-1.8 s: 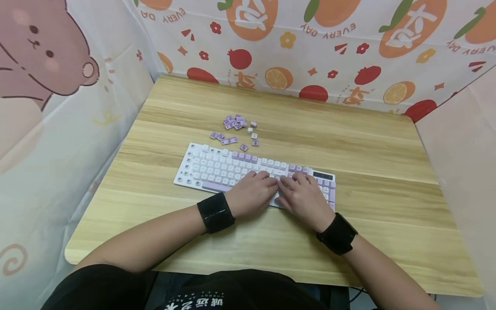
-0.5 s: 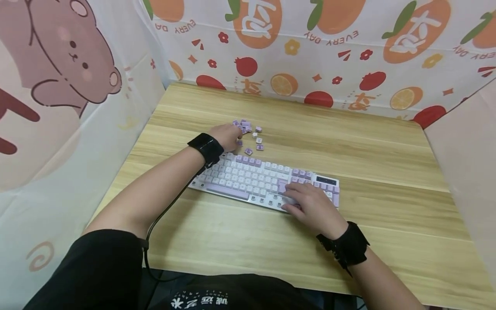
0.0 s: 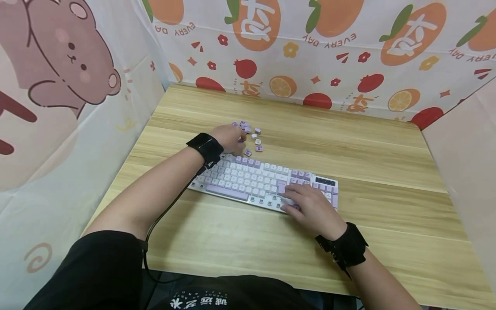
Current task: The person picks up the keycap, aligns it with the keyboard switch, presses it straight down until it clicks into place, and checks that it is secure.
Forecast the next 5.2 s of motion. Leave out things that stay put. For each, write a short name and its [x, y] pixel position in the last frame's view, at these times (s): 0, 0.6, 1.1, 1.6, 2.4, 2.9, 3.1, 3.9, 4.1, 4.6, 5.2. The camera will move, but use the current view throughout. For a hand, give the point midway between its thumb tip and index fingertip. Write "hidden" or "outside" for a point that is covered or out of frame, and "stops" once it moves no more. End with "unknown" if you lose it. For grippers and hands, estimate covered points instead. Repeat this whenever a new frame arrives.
long purple keycap: [240, 140] [262, 160] [269, 172] [269, 183] [277, 187] [276, 196] stops
left hand: [231, 144] [248, 156] [257, 168] [266, 172] [263, 189] [260, 196] stops
right hand: [268, 203] [264, 187] [264, 180] [261, 184] [268, 191] [268, 199] stops

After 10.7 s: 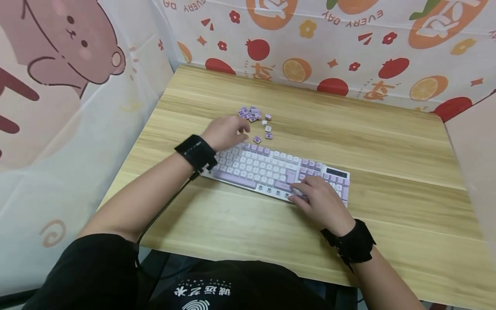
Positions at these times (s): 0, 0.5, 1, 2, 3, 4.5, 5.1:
wide purple keycap: hidden hidden hidden hidden hidden [260, 180] [224, 180]
left hand: [236, 136] [230, 114] [233, 113] [238, 118] [241, 121] [245, 182] [206, 183]
right hand: [276, 194] [271, 199] [275, 198] [279, 202] [278, 204] [246, 182] [211, 186]

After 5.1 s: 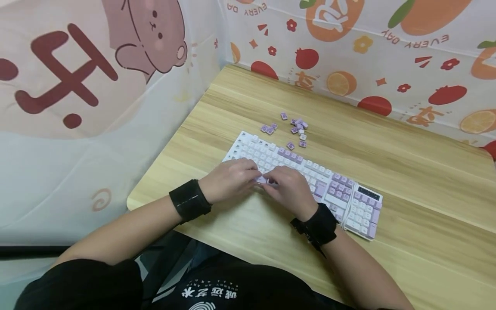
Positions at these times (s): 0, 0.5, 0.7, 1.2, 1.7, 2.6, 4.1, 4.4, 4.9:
wide purple keycap: [261, 179] [232, 153] [234, 156] stops
small white keycap: [303, 137] [303, 137] [303, 137] [303, 137] [303, 137] [303, 137] [296, 128] [297, 131] [285, 136]
left hand: [245, 179] [216, 152] [218, 155] [220, 159] [221, 154] [222, 150] [222, 151] [222, 146] [244, 127]
right hand: [249, 183] [227, 158] [229, 156] [227, 158] [227, 158] [232, 154] [281, 130] [281, 129] [270, 136]

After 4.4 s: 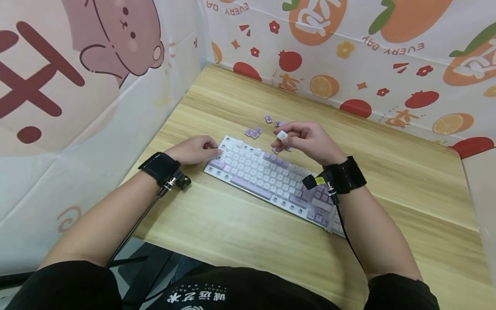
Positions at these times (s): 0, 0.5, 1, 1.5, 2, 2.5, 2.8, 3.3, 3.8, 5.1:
small white keycap: [282, 135] [270, 141] [264, 142] [246, 138] [241, 141] [240, 143] [239, 144] [241, 144] [243, 145] [243, 148]
left hand: [205, 152] [228, 133] [250, 144] [233, 139] [222, 137] [223, 138] stops
right hand: [266, 136] [254, 143] [246, 145] [237, 141] [232, 146] [231, 148] [232, 149] [231, 145] [232, 147] [275, 131]

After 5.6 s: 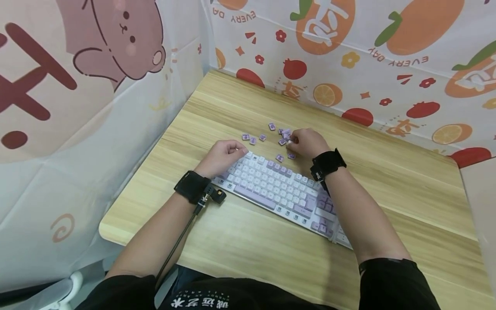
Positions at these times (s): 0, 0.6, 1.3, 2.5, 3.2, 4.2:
small white keycap: [290, 142] [273, 147] [257, 152] [259, 150] [254, 155] [256, 155]
left hand: [234, 151] [243, 151] [245, 151] [229, 140] stops
right hand: [276, 145] [259, 150] [244, 151] [245, 150] [240, 156] [244, 156]

